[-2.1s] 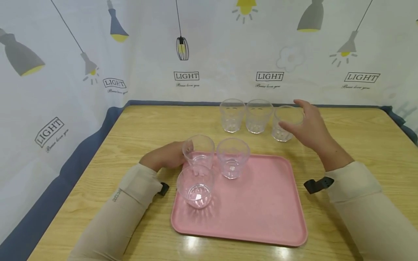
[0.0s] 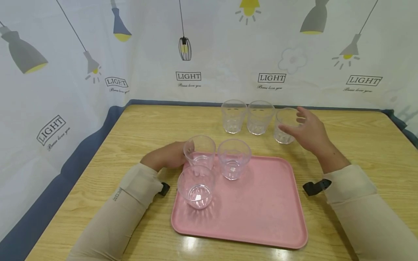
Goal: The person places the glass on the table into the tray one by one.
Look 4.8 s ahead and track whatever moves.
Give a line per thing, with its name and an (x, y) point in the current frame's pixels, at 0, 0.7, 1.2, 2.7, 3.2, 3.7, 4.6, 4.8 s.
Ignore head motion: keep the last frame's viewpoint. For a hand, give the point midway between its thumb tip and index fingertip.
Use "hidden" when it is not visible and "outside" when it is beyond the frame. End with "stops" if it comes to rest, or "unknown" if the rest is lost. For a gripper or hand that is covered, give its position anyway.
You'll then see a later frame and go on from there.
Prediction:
clear faceted glass: (287, 125) (289, 130) (285, 134) (266, 154) (261, 162) (253, 170) (241, 182) (238, 184)
right hand: (284, 116) (286, 120) (281, 123) (260, 145) (255, 155) (248, 163) (234, 176) (232, 178)

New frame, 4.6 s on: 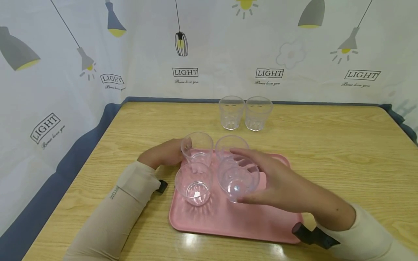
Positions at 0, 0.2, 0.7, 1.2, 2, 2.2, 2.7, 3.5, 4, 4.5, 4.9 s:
clear faceted glass: (238, 178) (236, 181) (234, 185) (233, 187) (233, 189) stops
right hand: (232, 172) (230, 175) (229, 180) (228, 182) (229, 185) (229, 185) (231, 185) (231, 185) (238, 170) (254, 139) (259, 120)

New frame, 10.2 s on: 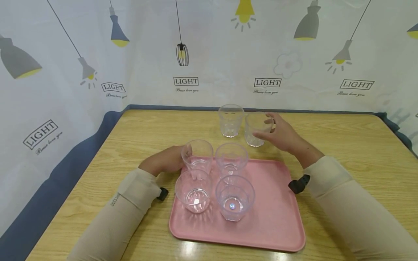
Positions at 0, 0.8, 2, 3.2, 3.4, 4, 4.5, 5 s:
clear faceted glass: (258, 129) (260, 133) (264, 151) (267, 160) stops
right hand: (258, 123) (260, 127) (265, 144) (268, 155) stops

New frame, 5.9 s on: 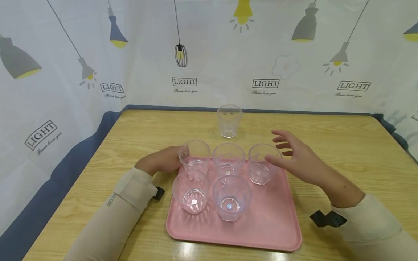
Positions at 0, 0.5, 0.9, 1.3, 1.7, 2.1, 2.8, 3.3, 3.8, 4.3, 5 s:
right hand: (266, 143) (258, 129) (257, 122) (257, 118) (253, 117) (247, 115) (238, 110) (241, 109) (237, 105) (234, 109) unknown

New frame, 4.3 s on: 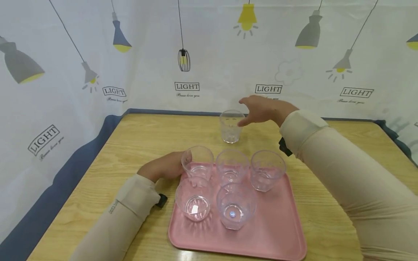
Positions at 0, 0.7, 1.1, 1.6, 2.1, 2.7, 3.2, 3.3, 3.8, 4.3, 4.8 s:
clear faceted glass: (232, 126) (231, 126) (230, 126) (232, 127) (233, 127) (236, 128) (236, 129) (236, 128) (240, 129) (252, 122) (269, 116)

